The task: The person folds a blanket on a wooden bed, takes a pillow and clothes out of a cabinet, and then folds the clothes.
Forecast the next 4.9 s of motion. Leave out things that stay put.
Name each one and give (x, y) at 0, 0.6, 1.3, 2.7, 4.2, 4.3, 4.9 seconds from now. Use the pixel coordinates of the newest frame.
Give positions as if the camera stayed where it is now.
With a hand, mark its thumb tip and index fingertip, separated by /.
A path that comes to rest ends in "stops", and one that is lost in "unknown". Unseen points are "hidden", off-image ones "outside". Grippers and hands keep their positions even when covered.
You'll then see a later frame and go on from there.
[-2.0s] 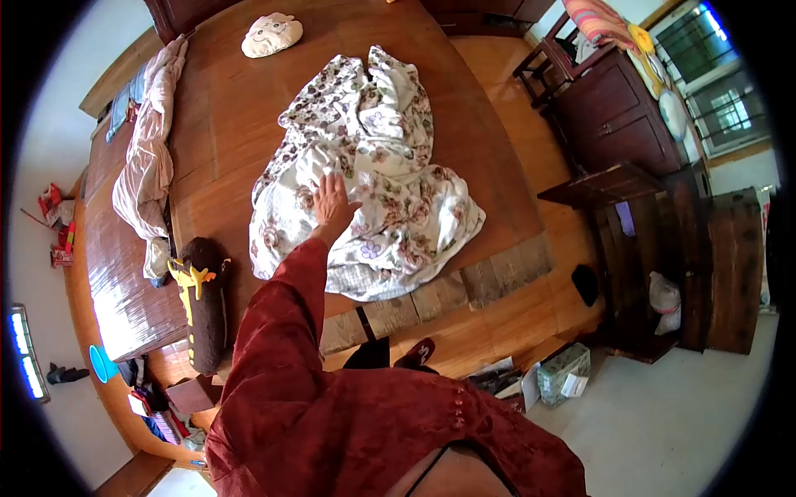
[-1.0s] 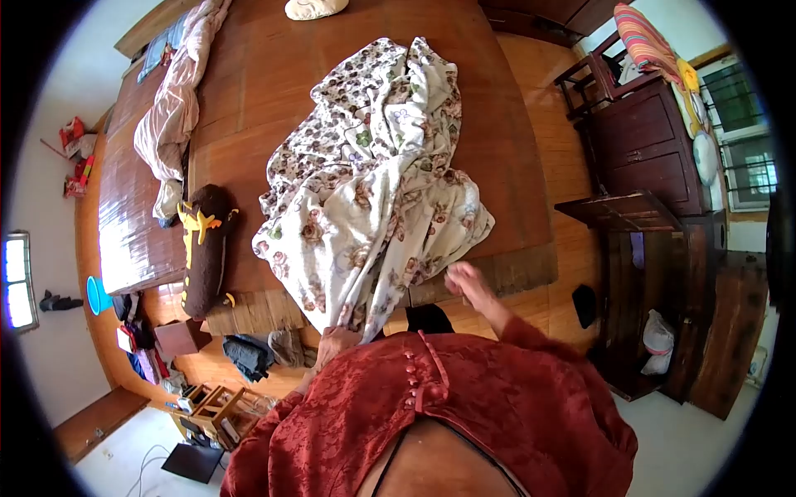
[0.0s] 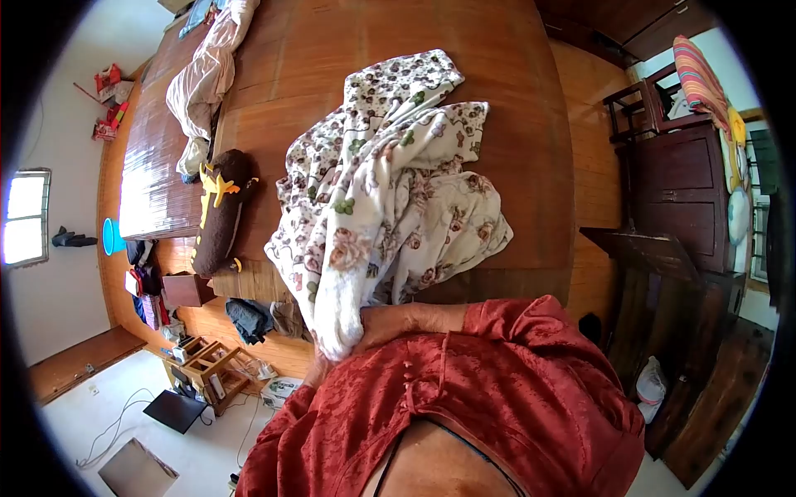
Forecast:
white floral blanket: (379, 199) (380, 217) (541, 79) (444, 161) (394, 211) (388, 211) (384, 205)
left hand: (332, 312)/(361, 300) (296, 383)/(293, 357) unknown
right hand: (350, 357)/(333, 344) (408, 243)/(390, 257) (696, 87)/(676, 55) (447, 324)/(447, 314) (444, 313)/(447, 301) (446, 318)/(449, 307) (411, 324)/(413, 320)

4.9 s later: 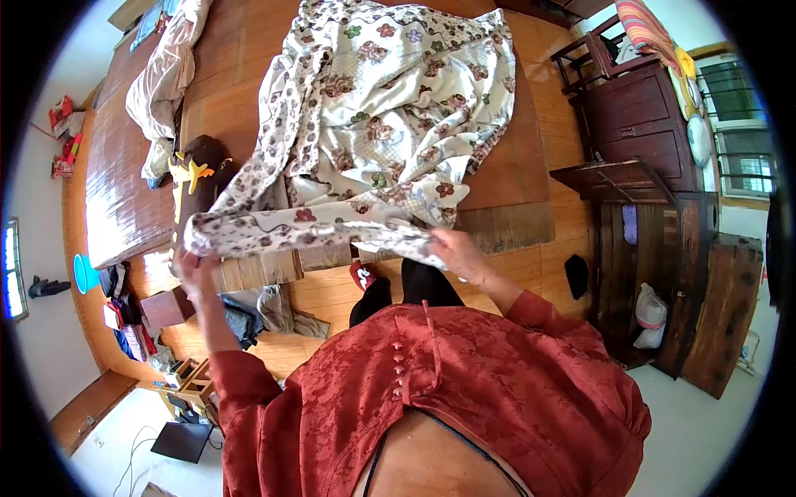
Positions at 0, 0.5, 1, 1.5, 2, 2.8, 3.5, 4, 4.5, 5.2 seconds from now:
white floral blanket: (379, 130) (371, 145) (358, 153) (375, 148) (372, 174) (388, 161) (419, 138) (457, 100) (419, 106) (445, 102)
left hand: (209, 252)/(188, 240) (356, 286)/(352, 272) (349, 286)/(344, 275) (299, 328)/(291, 314) (104, 386)/(93, 359) (62, 294)/(63, 282) (92, 207)/(97, 191) (357, 184)/(353, 159) (468, 224)/(462, 217) (477, 222)/(472, 213)
right hand: (426, 246)/(425, 245) (388, 282)/(389, 271) (381, 255)/(377, 250) (375, 285)/(368, 278) (426, 287)/(419, 286) (445, 291)/(438, 286) (401, 285)/(396, 288) (496, 201)/(504, 209) (498, 148)/(501, 150) (512, 205)/(514, 209)

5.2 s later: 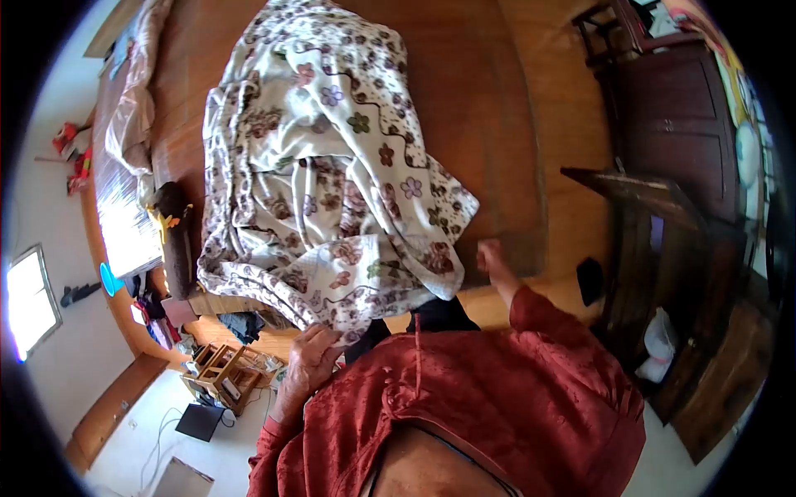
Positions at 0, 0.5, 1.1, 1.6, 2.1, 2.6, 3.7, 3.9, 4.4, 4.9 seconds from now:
white floral blanket: (323, 174) (330, 174) (307, 186) (292, 178) (296, 183) (319, 204) (335, 226) (330, 227) (196, 240) hidden
left hand: (343, 347)/(339, 337) (342, 345)/(340, 335) (385, 325)/(395, 313) (383, 291)/(384, 281) (431, 275)/(467, 247) (438, 251)/(447, 239) (397, 272)/(401, 268) (377, 320)/(381, 313) (39, 201)/(42, 178) (86, 307)/(81, 289)
right hand: (479, 244)/(482, 247) (470, 201)/(478, 201) (409, 295)/(405, 277) (404, 310)/(396, 263) (552, 332)/(550, 322) (619, 358)/(623, 344) outside/(597, 490) outside/(590, 495) unknown

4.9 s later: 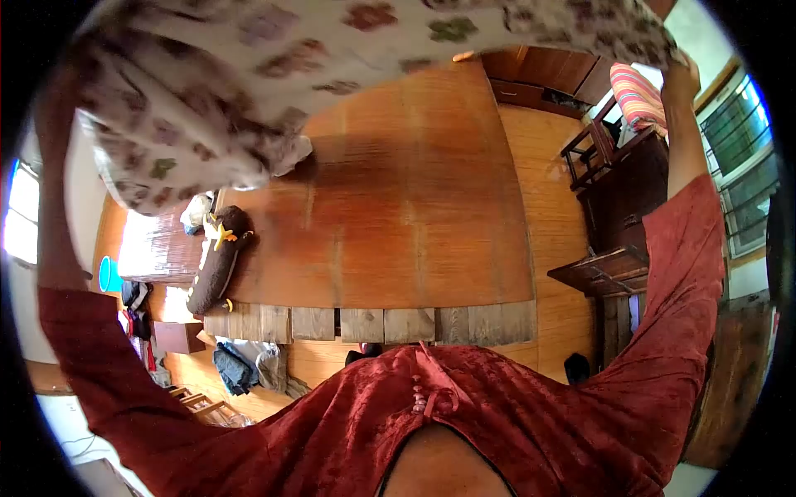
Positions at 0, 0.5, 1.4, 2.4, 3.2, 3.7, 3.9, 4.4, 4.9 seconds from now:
white floral blanket: (274, 68) (402, 235) (364, 231) (392, 256) (375, 280) (342, 272) (362, 278) (364, 268) (330, 242)
left hand: (223, 185)/(228, 173) (384, 315)/(387, 311) (423, 308)/(426, 293) (374, 305)/(361, 301) (237, 356)/(238, 349) (197, 310)/(197, 309) (257, 358)/(259, 360) (298, 309)/(292, 305) (191, 272)/(195, 270)
right hand: (668, 49)/(674, 46) (627, 254)/(626, 245) (454, 328)/(441, 319) (544, 360)/(541, 351) (547, 338)/(545, 333) (535, 333)/(534, 325) (537, 336)/(542, 327) (540, 335)/(555, 323) (540, 332)/(555, 321)

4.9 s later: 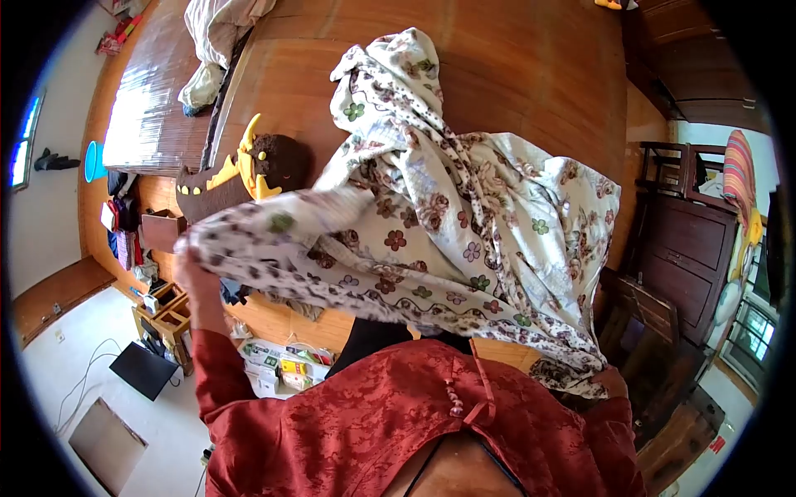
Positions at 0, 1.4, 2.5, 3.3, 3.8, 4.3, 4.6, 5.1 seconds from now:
white floral blanket: (435, 217) (480, 214) (555, 305) (422, 191) (400, 191) (387, 206) (358, 221) (373, 208)
left hand: (186, 239)/(193, 231) (305, 77)/(316, 70) (130, 246)/(131, 227) (428, 305)/(422, 303) (427, 310)/(429, 304) (357, 314)/(329, 286) (271, 320)/(238, 303) (312, 319)/(313, 309)
right hand: (592, 376)/(603, 364) (587, 386)/(594, 374) (693, 339)/(696, 329) (473, 307)/(469, 290) (384, 254)/(376, 253) (400, 219)/(397, 212) (510, 101)/(508, 97) (340, 285)/(336, 273)

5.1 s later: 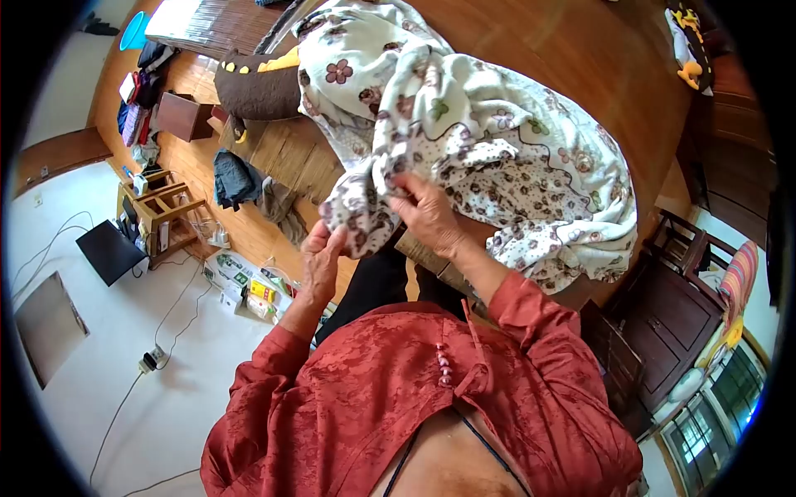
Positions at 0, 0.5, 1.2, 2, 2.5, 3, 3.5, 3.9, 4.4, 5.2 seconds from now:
white floral blanket: (460, 137) (462, 151) (519, 176) (514, 179) (585, 229) (650, 389) (657, 395) (667, 371) (647, 328) (642, 278)
left hand: (343, 228)/(347, 218) (371, 231)/(370, 222) (369, 230)/(372, 216) (355, 221)/(359, 211) (115, 115)/(131, 95) (625, 332)/(642, 313) (684, 343)/(702, 308) (626, 388)/(636, 378) (594, 357)/(615, 344) (520, 196)/(516, 171)
right hand: (392, 200)/(391, 187) (386, 229)/(385, 216) (449, 283)/(452, 277) (486, 290)/(487, 281) (632, 351)/(636, 343) (615, 449)/(613, 451) (607, 432)/(614, 428) (614, 416)/(624, 410) (622, 365)/(646, 371) unknown

